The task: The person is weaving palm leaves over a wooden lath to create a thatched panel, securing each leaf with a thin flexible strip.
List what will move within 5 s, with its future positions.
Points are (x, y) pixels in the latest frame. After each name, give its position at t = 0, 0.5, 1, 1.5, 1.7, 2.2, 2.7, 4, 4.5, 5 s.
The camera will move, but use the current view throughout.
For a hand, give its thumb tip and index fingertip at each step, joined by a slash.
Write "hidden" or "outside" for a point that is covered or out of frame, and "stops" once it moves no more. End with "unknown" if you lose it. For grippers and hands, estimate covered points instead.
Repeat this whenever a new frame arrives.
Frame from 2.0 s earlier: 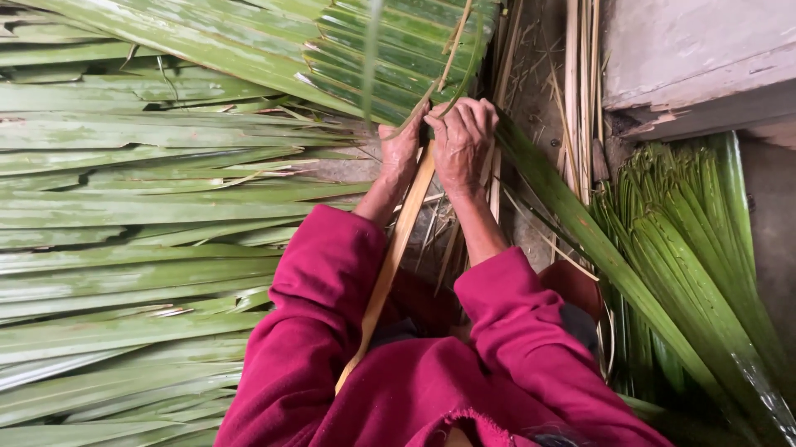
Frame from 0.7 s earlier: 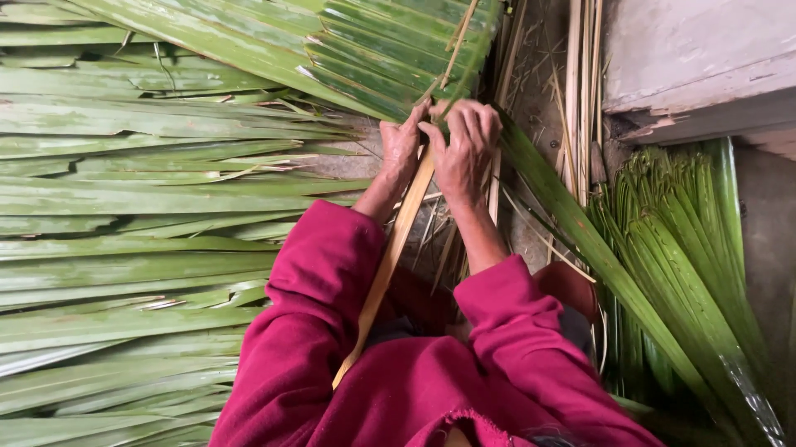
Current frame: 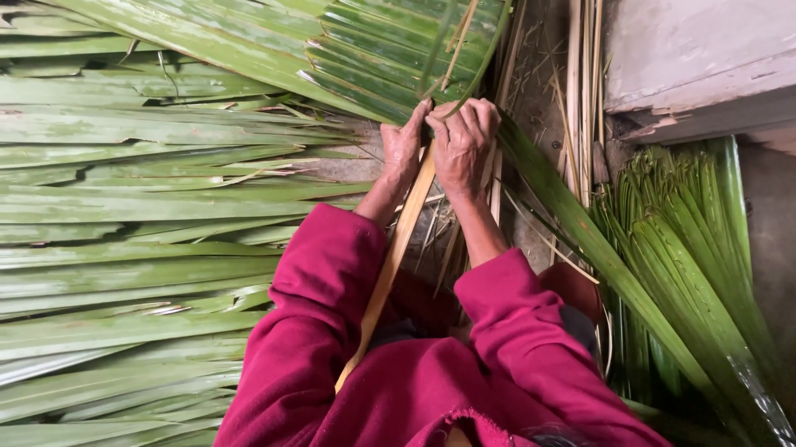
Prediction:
thin flexible stitching strip: (480, 72) (488, 64) (501, 58) (520, 57) (507, 57) (516, 56) (500, 55) (473, 58) (479, 60) (450, 53)
thatched palm leaf panel: (392, 52) (400, 50) (409, 45) (409, 41) (408, 40) (408, 37) (408, 40) stops
left hand: (430, 104)/(424, 102) (436, 101)/(430, 101) (444, 98)/(438, 98) stops
right hand: (419, 116)/(430, 117) (423, 113)/(435, 117) (429, 114)/(443, 116) (435, 109)/(443, 114) (434, 111)/(447, 109) (433, 114)/(443, 117) (430, 107)/(446, 103) (433, 116)/(446, 108) stops

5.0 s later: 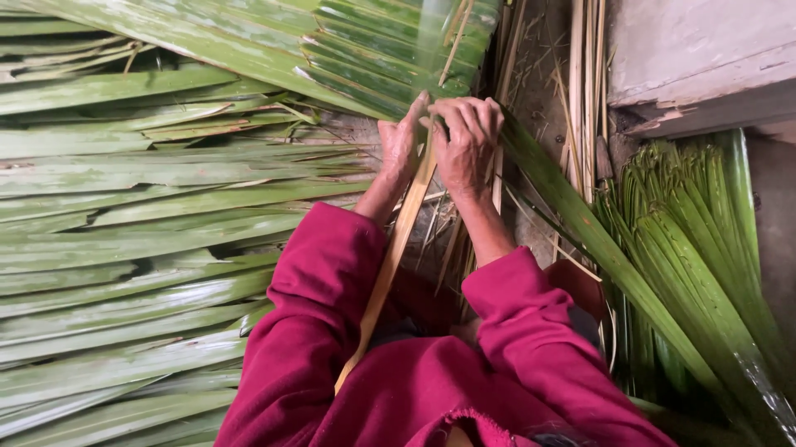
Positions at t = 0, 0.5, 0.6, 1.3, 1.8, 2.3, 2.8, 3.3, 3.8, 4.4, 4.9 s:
thin flexible stitching strip: (429, 56) (567, 93) (597, 93) (571, 86) (449, 63) (530, 81) (390, 163) (426, 112) (479, 108) (419, 128) (389, 123)
left hand: (428, 96)/(422, 97) (426, 98)/(421, 101) (427, 96)/(421, 98) (426, 97)/(419, 98) (424, 97)/(419, 97) (425, 96)/(419, 97) (422, 96)/(420, 98) (426, 96)/(419, 96) (425, 107)/(426, 106) (422, 111)/(415, 97) (397, 145)/(422, 96)
right hand: (415, 116)/(429, 107) (423, 114)/(431, 114) (421, 116)/(427, 121) (416, 120)/(431, 114) (415, 124)/(425, 114) (419, 117)/(423, 113) (424, 123)/(425, 117) (425, 121)/(419, 126) (425, 109)/(414, 111) (404, 127)/(388, 141) (387, 150)/(375, 175)

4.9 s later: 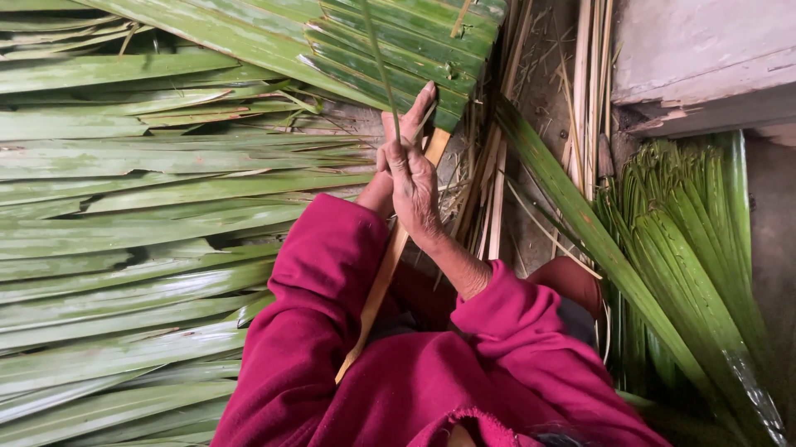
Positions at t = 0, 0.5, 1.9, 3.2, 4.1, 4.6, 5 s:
thin flexible stitching strip: (393, 112) (364, 135) (345, 203) stops
wooden lath: (394, 248) (391, 258) (397, 229) (379, 203) stops
thatched palm leaf panel: (396, 45) (394, 51) (390, 41) (379, 76) stops
long green palm leaf: (606, 248) (606, 248) (606, 248) (562, 174) (511, 246) (510, 259) (512, 250)
long green palm leaf: hidden hidden hidden hidden (619, 249) (616, 234) (588, 196)
left hand: (400, 135)/(428, 85) (431, 94)/(434, 93) (400, 76)/(401, 80) (411, 208)/(406, 197) (461, 168)/(465, 150) (468, 181)/(474, 165) (461, 167)/(466, 159)
right hand: (393, 141)/(379, 166) (380, 170)/(371, 186) (432, 151)/(445, 141) (553, 183)/(561, 164) (590, 239)/(607, 218) (629, 226)/(630, 225) (596, 163)/(586, 150)

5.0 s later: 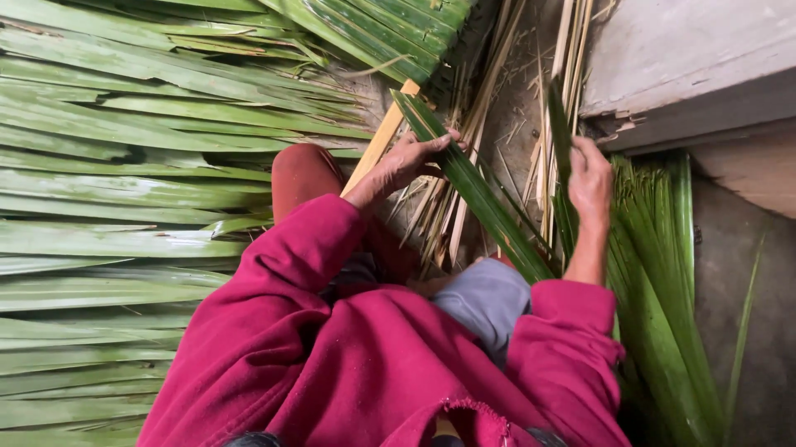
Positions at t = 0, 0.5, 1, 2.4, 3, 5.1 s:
long green palm leaf: (488, 209) (475, 210) (507, 230) (532, 237) (557, 192) (518, 152)
long green palm leaf: (563, 186) (486, 169) (521, 165) (595, 239) (569, 175) (523, 159)
left hand: (451, 138)/(457, 134) (457, 131)/(449, 113) (477, 137)/(469, 120) (457, 135)/(453, 137) (403, 103)/(407, 105) (368, 86)/(387, 74)
right hand: (575, 157)/(568, 144) (479, 146)/(475, 135) (522, 173)/(528, 148) (502, 167)/(499, 139) (461, 114)/(455, 91) (429, 105)/(451, 97)

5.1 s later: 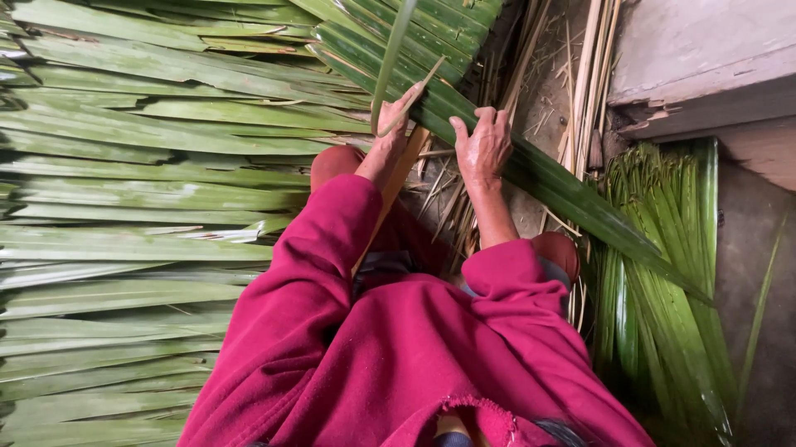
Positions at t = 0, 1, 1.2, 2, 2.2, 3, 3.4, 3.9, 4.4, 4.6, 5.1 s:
long green palm leaf: (547, 184) (531, 206) (531, 204) (524, 195) (524, 190) (521, 187) (523, 202) (461, 166) (345, 39) (330, 44) (328, 42)
long green palm leaf: (552, 178) (536, 200) (536, 198) (529, 189) (529, 184) (526, 181) (529, 197) (530, 214) (408, 76) stops
left hand: (388, 95)/(409, 83) (426, 92)/(417, 95) (427, 92)/(418, 96) (417, 99)/(410, 105) (415, 100)/(410, 112) (425, 88)/(413, 100) (416, 118)/(418, 112) (434, 82)/(442, 88) (382, 48)/(380, 50) (372, 44)/(374, 56) (374, 38)/(376, 50)
right hand: (452, 122)/(476, 114) (441, 119)/(457, 134) (445, 115)/(458, 130) (431, 107)/(445, 125) (432, 108)/(444, 125) (433, 97)/(441, 106) (440, 94)/(446, 104) (475, 75)/(481, 94) (463, 89)/(472, 103) (458, 88)/(464, 101) (453, 89)/(470, 94)

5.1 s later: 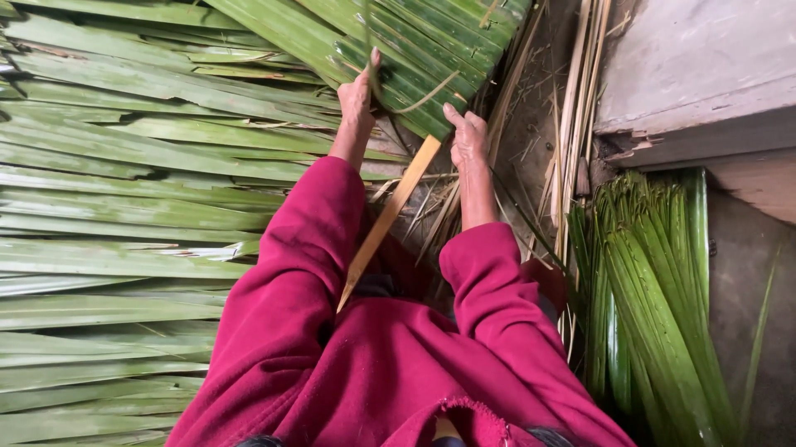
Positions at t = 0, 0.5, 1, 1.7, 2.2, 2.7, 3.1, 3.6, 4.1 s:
wooden lath: (386, 220) (386, 220) (386, 220) (386, 220) (386, 220) (418, 209) (424, 204) (419, 202) (400, 213)
thatched palm leaf panel: (433, 30) (433, 30) (433, 30) (449, 42) (430, 42) (439, 46) (443, 47) (440, 44) (441, 35)
long green palm leaf: (333, 60) (332, 57) (314, 102) (317, 102) (315, 105) (326, 73) (333, 63) (331, 55) (329, 50)
long green palm leaf: (404, 94) (407, 94) (405, 114) (408, 118) (400, 115) (410, 99) (415, 94) (413, 88) (416, 87)
left hand: (377, 55)/(378, 68) (383, 62)/(382, 70) (374, 89)/(376, 112) (376, 95)/(383, 108) (367, 89)/(369, 105) (377, 70)/(386, 84) (383, 61)/(392, 73) (385, 55)/(395, 71) (387, 52)/(390, 62)
right hand: (449, 106)/(463, 113) (453, 106)/(460, 115) (471, 112)/(481, 103) (478, 99)/(479, 82) (470, 149)/(462, 154) (456, 158)/(424, 167) (466, 149)/(431, 174) (464, 148)/(424, 168) (478, 86)/(488, 101)

